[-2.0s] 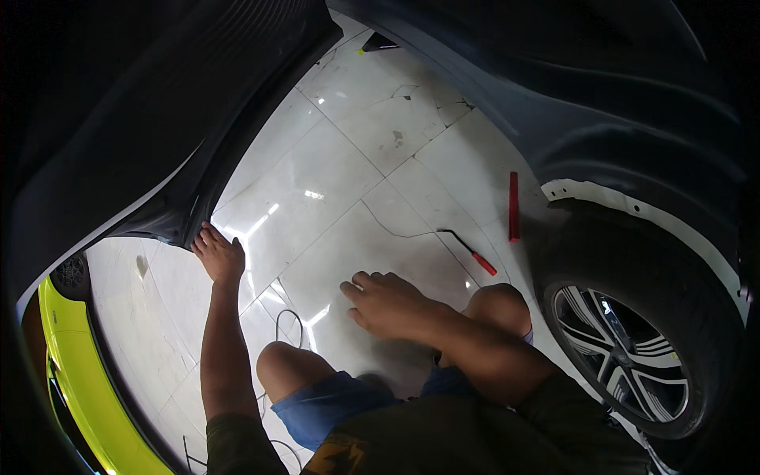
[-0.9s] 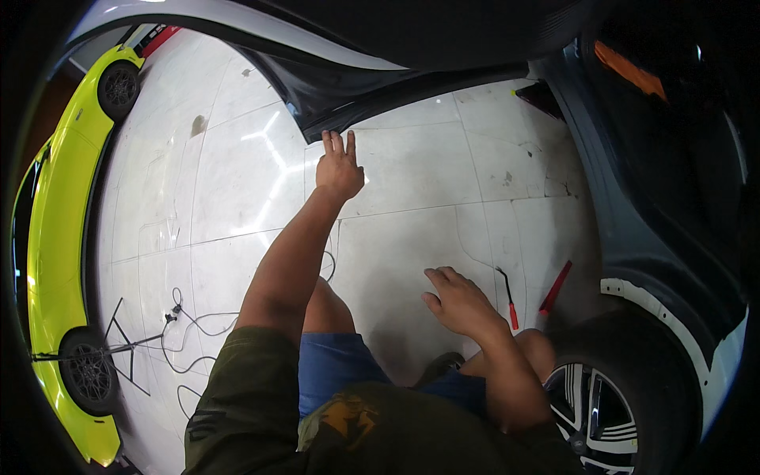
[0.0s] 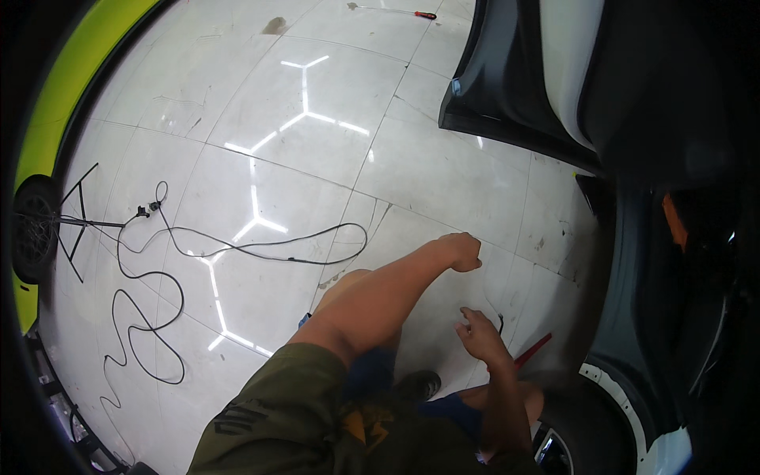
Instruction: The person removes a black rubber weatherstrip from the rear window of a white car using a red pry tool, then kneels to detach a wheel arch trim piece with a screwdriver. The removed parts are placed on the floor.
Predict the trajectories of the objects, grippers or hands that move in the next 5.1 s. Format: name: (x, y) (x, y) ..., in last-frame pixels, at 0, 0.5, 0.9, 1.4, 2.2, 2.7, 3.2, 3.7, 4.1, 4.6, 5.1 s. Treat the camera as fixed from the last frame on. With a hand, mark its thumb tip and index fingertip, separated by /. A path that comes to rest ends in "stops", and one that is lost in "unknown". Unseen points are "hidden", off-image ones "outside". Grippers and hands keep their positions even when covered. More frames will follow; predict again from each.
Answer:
left hand: (479, 265)/(470, 250) (464, 253)/(455, 236) (396, 308)/(382, 309) (391, 452)/(369, 422) outside (408, 405)/(397, 387) outside/(360, 460) (544, 460)/(528, 445) (638, 359)/(621, 356) (719, 348)/(706, 348) (711, 332)/(704, 333)
right hand: (458, 325)/(465, 309) (453, 328)/(459, 308) (469, 412)/(464, 403) outside outside unknown

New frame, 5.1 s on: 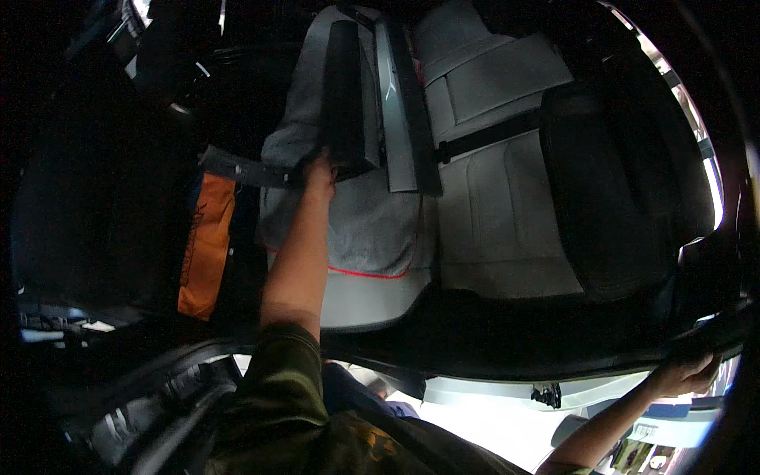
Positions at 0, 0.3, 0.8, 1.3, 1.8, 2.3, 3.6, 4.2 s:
long dark trim panel: (349, 101) (352, 92) (389, 73) (373, 53) (348, 79) (479, 190) hidden hidden
left hand: (325, 150)/(325, 152) (330, 135)/(329, 133) (443, 115)/(418, 101) (425, 103)/(396, 92) (314, 134)/(308, 132) (428, 330)/(428, 329) (582, 399)/(581, 390) (552, 362)/(546, 365)
right hand: (710, 354)/(721, 342) (708, 350)/(714, 348) (704, 355)/(711, 363) (707, 354)/(715, 361) (704, 363)/(710, 365) (564, 449)/(592, 430) (598, 440)/(598, 432) (636, 375)/(634, 370)

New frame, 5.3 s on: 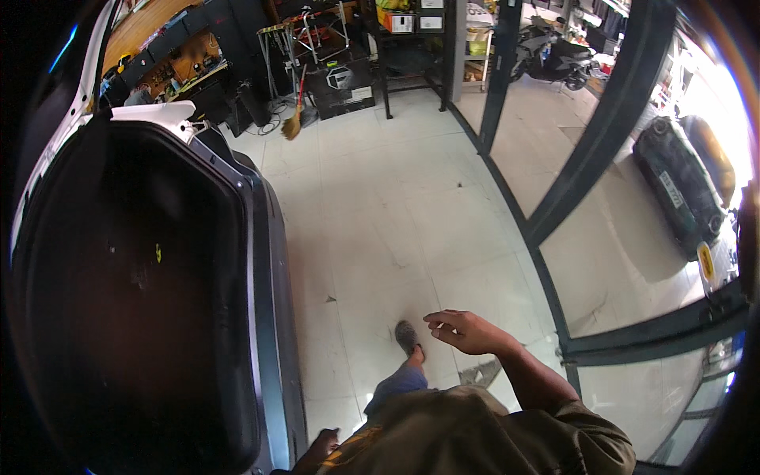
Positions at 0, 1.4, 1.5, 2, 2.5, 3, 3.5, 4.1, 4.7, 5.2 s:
left hand: (336, 420)/(335, 426) (265, 138)/(263, 148) (255, 125)/(253, 135) (232, 164)/(235, 167) (194, 160)/(196, 167) (180, 173)/(183, 177) (138, 166)/(137, 169) (137, 171)/(135, 174) (128, 162)/(127, 165) (129, 148)/(127, 152)
right hand: (435, 332)/(428, 320) (272, 70)/(268, 76) (267, 69)/(263, 74) (223, 83)/(222, 88) (186, 109)/(184, 113) (163, 126)/(162, 130) (139, 142)/(138, 145) (135, 156)/(134, 160) (135, 159)/(135, 163) (125, 163)/(125, 168)

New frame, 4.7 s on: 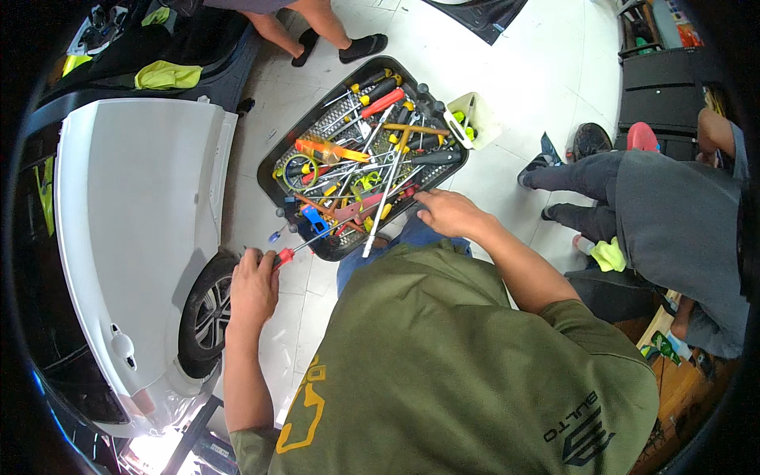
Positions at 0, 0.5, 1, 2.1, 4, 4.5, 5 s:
long red-handled screwdriver: (316, 237) (306, 275) (324, 284) (309, 240) hidden (307, 238) hidden
blue-handled clip remover: hidden hidden hidden hidden (237, 216) (281, 220) (297, 215)
black and yellow screwdriver: hidden hidden hidden hidden (427, 155) (405, 241) (348, 278)
left hand: (274, 273)/(272, 255) (267, 354)/(259, 336) (310, 358)/(304, 343) (332, 254)/(320, 240) (228, 230)/(223, 226) (277, 237)/(272, 232) (353, 284)/(355, 270)
right hand: (422, 214)/(419, 197) (375, 178)/(356, 171) (367, 194)/(359, 179) (373, 219)/(369, 209) (462, 103)/(466, 77) (385, 187)/(380, 159) (329, 222)/(321, 199)

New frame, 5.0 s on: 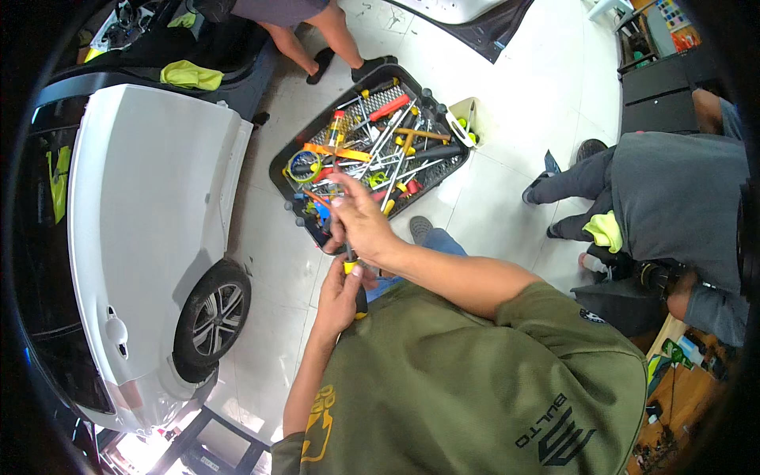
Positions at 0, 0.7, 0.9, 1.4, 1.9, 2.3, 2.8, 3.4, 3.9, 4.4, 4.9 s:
blue-handled clip remover: (300, 209) (328, 199) stops
black and yellow screwdriver: (350, 261) (338, 297) (336, 300) (338, 301) (325, 306) (285, 355) (277, 394) (258, 352) (265, 362) (275, 354) (274, 386)
black and yellow screwdriver: hidden hidden hidden hidden (453, 105) (316, 291) (286, 376) (278, 331) (270, 351) (280, 346) (278, 380)
left hand: (355, 268)/(358, 257) (346, 306)/(342, 304) (345, 306)/(340, 305) (345, 306)/(340, 300) (324, 302)/(332, 299) (278, 349)/(289, 342) (268, 386)/(274, 376) (250, 342)/(262, 334) (249, 350)/(262, 347) (259, 340)/(271, 339) (259, 378)/(268, 376)
right hand: (335, 201)/(329, 182) (410, 123)/(408, 119) (407, 120)/(403, 114) (415, 116)/(410, 113) (479, 102)/(486, 84) (337, 317)/(327, 299) (303, 386)/(299, 373) (288, 341)/(287, 329) (357, 148)/(360, 146) (359, 131)/(369, 127) (316, 76)/(360, 69)

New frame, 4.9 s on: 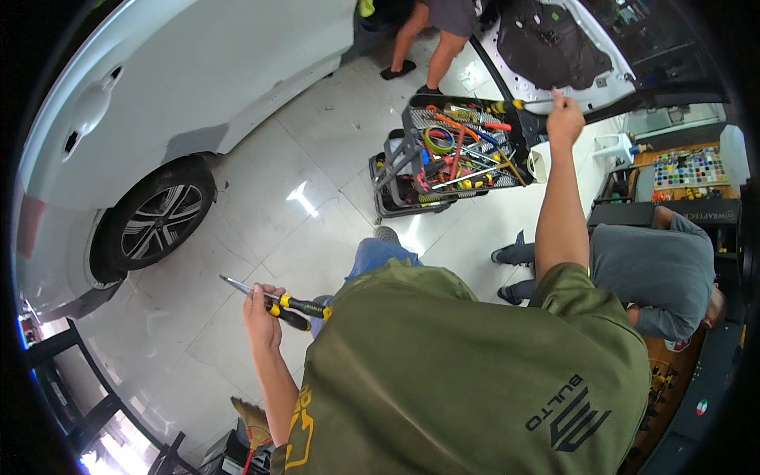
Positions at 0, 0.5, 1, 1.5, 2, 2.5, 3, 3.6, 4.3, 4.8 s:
black and yellow screwdriver: (268, 306) (204, 381) (165, 427) (130, 434) (96, 410) (50, 369) hidden hidden hidden hidden
black and yellow screwdriver: (280, 299) (207, 376) (160, 421) (130, 433) (95, 407) (50, 367) hidden hidden hidden hidden
black and yellow screwdriver: (522, 104) (250, 300) (131, 390) (119, 417) (84, 393) (43, 347) hidden hidden (37, 162) hidden
left hand: (254, 287)/(266, 290) (187, 375)/(196, 372) (156, 425)/(157, 419) (123, 433)/(124, 428) (93, 411)/(93, 407) unknown
right hand: (553, 87)/(557, 100) (204, 226)/(210, 242) (131, 391)/(134, 392) (117, 416)/(120, 417) (80, 389)/(84, 389) (44, 348)/(43, 345) unknown

